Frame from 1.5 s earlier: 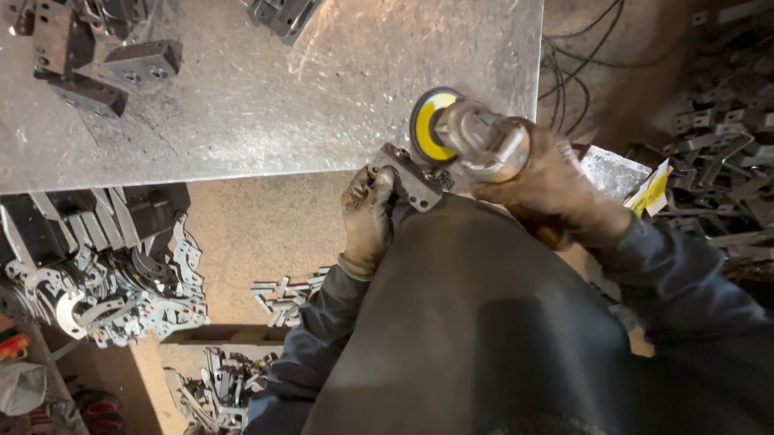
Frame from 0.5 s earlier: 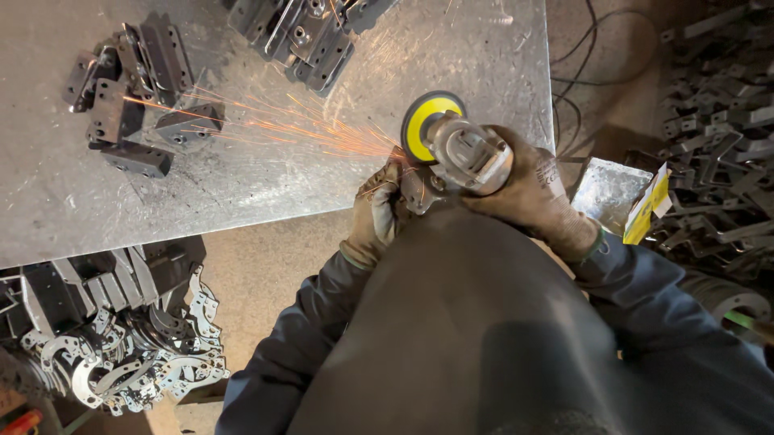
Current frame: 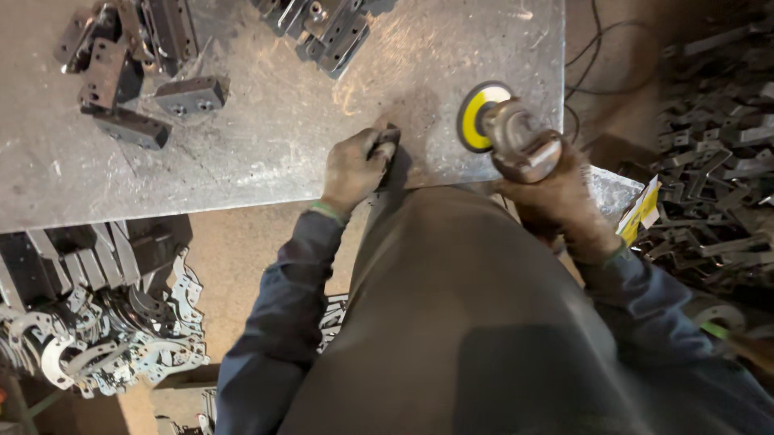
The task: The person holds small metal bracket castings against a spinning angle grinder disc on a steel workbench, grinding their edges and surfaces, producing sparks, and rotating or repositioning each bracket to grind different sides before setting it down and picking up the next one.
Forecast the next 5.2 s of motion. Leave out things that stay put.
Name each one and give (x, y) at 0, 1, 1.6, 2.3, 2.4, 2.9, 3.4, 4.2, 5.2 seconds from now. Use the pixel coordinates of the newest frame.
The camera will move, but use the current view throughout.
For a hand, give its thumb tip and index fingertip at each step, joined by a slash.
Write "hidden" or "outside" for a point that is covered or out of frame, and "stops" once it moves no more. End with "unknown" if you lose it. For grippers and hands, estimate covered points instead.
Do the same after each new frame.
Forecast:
angle grinder with yellow disc: (524, 145) (529, 148) (475, 154) (448, 172) (464, 165) (437, 174) (443, 172) (402, 176) (401, 179)
metal bracket with holes: (387, 151) (392, 180) (415, 183) (409, 184) (412, 183) (408, 185) (409, 184) (396, 189) (411, 192)
left hand: (388, 145)/(388, 140) (386, 198)/(385, 188) (402, 197)/(397, 190) (398, 199)/(394, 192) (399, 200)/(394, 191) (399, 200)/(394, 191) (398, 200)/(392, 190) (399, 198)/(398, 192) (418, 189)/(411, 182)
right hand: (498, 185)/(515, 143) (505, 189)/(528, 148) (466, 194)/(489, 143) (451, 211)/(469, 154) (458, 206)/(483, 153) (442, 213)/(461, 157) (445, 211)/(466, 156) (410, 208)/(418, 156) (416, 212)/(409, 159)

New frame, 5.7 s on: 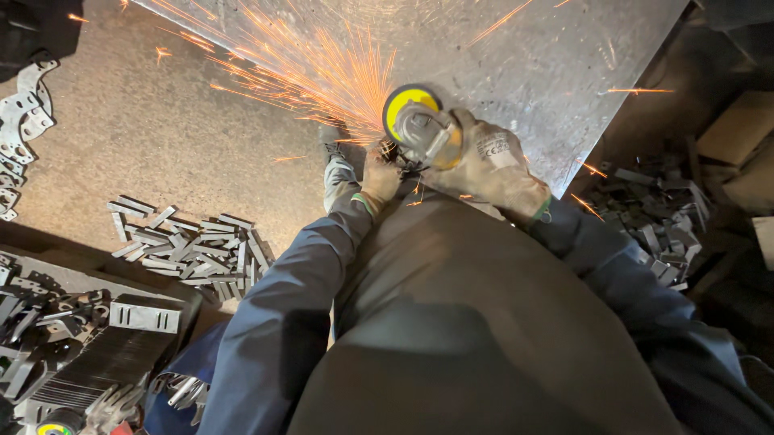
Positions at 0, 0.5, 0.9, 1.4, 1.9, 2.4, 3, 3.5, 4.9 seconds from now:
angle grinder with yellow disc: (426, 133) (491, 153) (494, 162) (493, 155) (506, 149) (509, 153) (471, 142) (493, 148) (582, 180)
metal bracket with holes: (405, 153) (427, 144) (427, 147) (429, 148) (430, 148) (430, 147) (426, 147) (427, 145) (434, 122)
left hand: (409, 156)/(409, 138) (417, 154)/(410, 148) (415, 156)/(411, 146) (412, 156)/(411, 149) (412, 158)/(410, 148) (413, 158)/(412, 147) (415, 156)/(413, 145) (415, 156)/(412, 145) (430, 118)/(424, 92)
right hand: (428, 177)/(452, 112) (487, 195)/(512, 139) (490, 202)/(512, 150) (488, 194)/(513, 141) (497, 191)/(526, 137) (500, 198)/(524, 142) (479, 182)/(496, 120) (494, 193)/(513, 138) (554, 211)/(574, 181)

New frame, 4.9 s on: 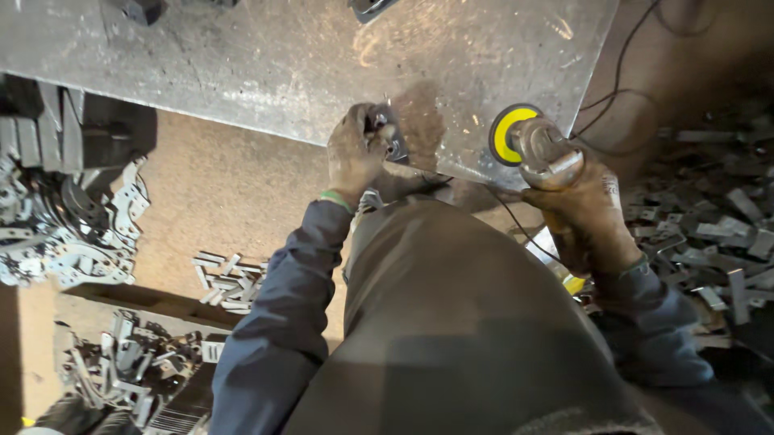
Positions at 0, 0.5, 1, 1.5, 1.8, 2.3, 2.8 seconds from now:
angle grinder with yellow disc: (547, 155) (574, 163) (547, 151) (506, 141) (504, 150) (504, 160) (487, 155)
metal bracket with holes: (388, 134) (390, 124) (377, 125) (366, 103) (363, 112) (364, 112) (370, 108)
left hand: (385, 131)/(370, 110) (389, 121)/(384, 95) (376, 127)/(372, 87) (372, 114)/(365, 73) (363, 145)/(364, 98) (351, 136)/(355, 111) (355, 139)/(357, 111)
right hand: (523, 193)/(543, 157) (546, 198)/(567, 160) (513, 184)/(541, 154) (469, 169)/(498, 144) (464, 173)/(500, 148) (465, 186)/(500, 158) (454, 181)/(489, 152)

